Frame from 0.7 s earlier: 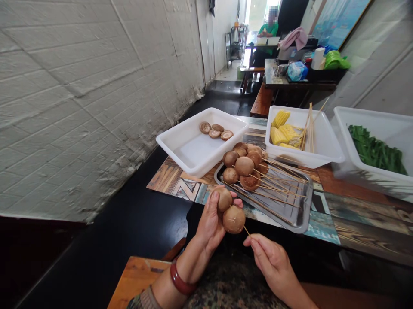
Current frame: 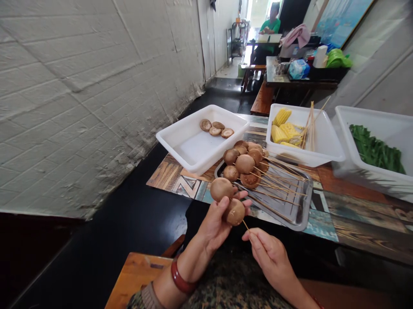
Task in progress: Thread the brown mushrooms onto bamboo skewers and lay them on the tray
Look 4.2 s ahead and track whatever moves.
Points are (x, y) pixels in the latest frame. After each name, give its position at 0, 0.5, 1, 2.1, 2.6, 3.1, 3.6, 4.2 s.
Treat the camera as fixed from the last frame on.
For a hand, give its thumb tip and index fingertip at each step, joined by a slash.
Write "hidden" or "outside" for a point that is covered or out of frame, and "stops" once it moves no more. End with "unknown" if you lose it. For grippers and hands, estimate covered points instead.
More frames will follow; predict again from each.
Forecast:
bamboo skewer with two brown mushrooms: (233, 209) (237, 211) (234, 218) (234, 219) (233, 218) (232, 213) (225, 210) (216, 207)
left hand: (228, 195)/(236, 191) (242, 206)/(245, 206) (218, 182)/(222, 174) (230, 195)/(229, 189) (228, 194)/(228, 187) (218, 189)/(232, 189) (217, 191)/(226, 191) (202, 189)/(217, 186)
right hand: (250, 234)/(243, 244) (250, 233)/(242, 243) (249, 237)/(242, 248) (248, 236)/(242, 246) (246, 231)/(239, 242) (245, 227)/(241, 234) (243, 222)/(237, 226) (261, 197)/(262, 203)

